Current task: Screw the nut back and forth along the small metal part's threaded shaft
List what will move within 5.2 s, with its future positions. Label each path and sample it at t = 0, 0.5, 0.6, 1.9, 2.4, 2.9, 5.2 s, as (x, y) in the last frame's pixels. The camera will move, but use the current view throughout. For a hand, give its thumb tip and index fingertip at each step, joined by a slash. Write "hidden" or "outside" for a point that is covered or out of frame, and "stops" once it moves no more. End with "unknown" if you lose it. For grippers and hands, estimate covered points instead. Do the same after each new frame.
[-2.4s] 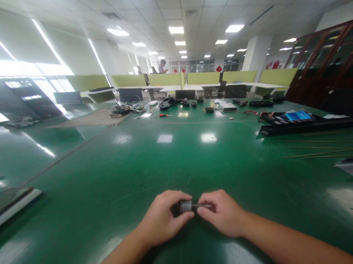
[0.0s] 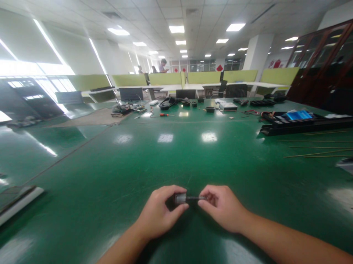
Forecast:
small dark nut: (201, 198) (202, 198) (202, 197) (199, 203) (198, 203) (193, 202) hidden
right hand: (200, 203)/(200, 204) (200, 202)/(201, 204) (200, 202)/(202, 204) (194, 209)/(195, 208) (194, 211)/(195, 209) (195, 207)/(187, 201) (199, 217)/(185, 203)

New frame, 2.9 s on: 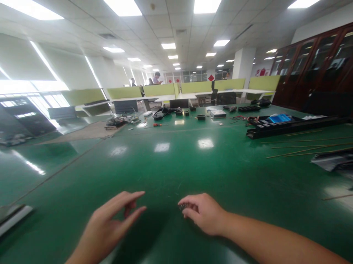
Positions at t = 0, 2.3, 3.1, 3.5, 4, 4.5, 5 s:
small metal part with threaded shaft: hidden hidden (117, 184) (173, 209) (176, 208) stops
right hand: (184, 212)/(177, 207) (187, 221)/(174, 209) (185, 219)/(177, 207) (190, 214)/(187, 205) (189, 215)/(185, 207) (186, 215)/(182, 211) (185, 211)/(183, 213)

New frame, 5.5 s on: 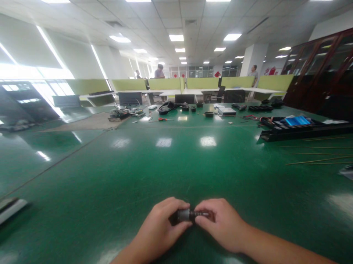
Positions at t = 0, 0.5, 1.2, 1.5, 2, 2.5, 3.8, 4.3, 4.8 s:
small metal part with threaded shaft: (186, 215) (186, 216) (185, 216) (185, 216) (185, 215) (183, 215) (180, 213) stops
right hand: (196, 220)/(195, 223) (197, 220)/(195, 223) (198, 220)/(196, 223) (198, 222)/(196, 223) (198, 220)/(197, 224) (198, 219)/(198, 223) (198, 218)/(201, 225) stops

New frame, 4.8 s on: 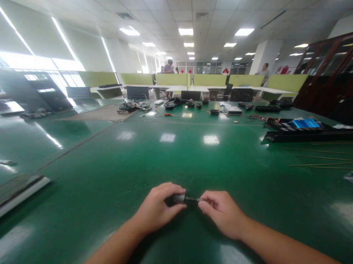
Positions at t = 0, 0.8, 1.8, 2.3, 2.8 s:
small metal part with threaded shaft: (181, 199) (178, 197) (113, 183) hidden hidden
small dark nut: (200, 200) (201, 200) (196, 204) (195, 205) (194, 208)
left hand: (183, 205)/(186, 195) (180, 202)/(182, 192) (126, 185)/(119, 183) unknown
right hand: (199, 204)/(202, 213) (200, 204)/(204, 214) (196, 208)/(198, 214) (195, 210)/(197, 215) (193, 217)/(189, 212)

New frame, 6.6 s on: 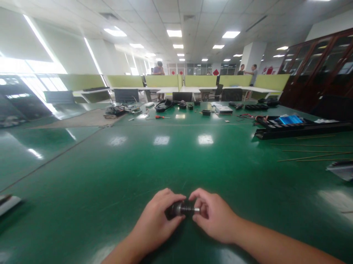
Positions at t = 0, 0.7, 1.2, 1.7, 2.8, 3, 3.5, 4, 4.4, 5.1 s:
left hand: (179, 215)/(186, 202) (180, 215)/(187, 209) (181, 216)/(188, 210) (184, 217)/(191, 208) (183, 218)/(192, 208) (184, 219)/(192, 209) (183, 221)/(191, 208) (182, 218)/(187, 210) stops
right hand: (196, 218)/(189, 205) (195, 220)/(189, 213) (194, 221)/(190, 217) (193, 222)/(192, 219) (190, 221)/(193, 221) (190, 221)/(192, 221) (190, 222)/(190, 222) (189, 221)/(193, 224) (189, 220)/(192, 223) (189, 219)/(197, 225)

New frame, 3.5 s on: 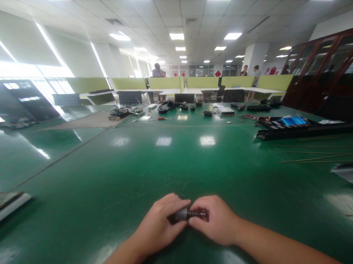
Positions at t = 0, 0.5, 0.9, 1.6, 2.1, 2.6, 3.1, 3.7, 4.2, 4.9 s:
small metal part with threaded shaft: (183, 214) (183, 213) (182, 213) (182, 212) (182, 212) (181, 211) (181, 211) (180, 210) stops
left hand: (185, 220)/(193, 207) (184, 217)/(188, 210) (185, 218)/(189, 210) (184, 218)/(188, 208) (183, 217)/(187, 208) (183, 215)/(186, 206) (182, 216)/(185, 205) (181, 214)/(184, 204) stops
right hand: (191, 222)/(192, 222) (191, 221)/(195, 224) (190, 220)/(193, 223) (191, 219)/(198, 225) (190, 218)/(199, 226) (190, 217)/(196, 224) (190, 216)/(195, 224) (191, 215)/(197, 224) (191, 214)/(196, 225) (191, 214)/(196, 222)

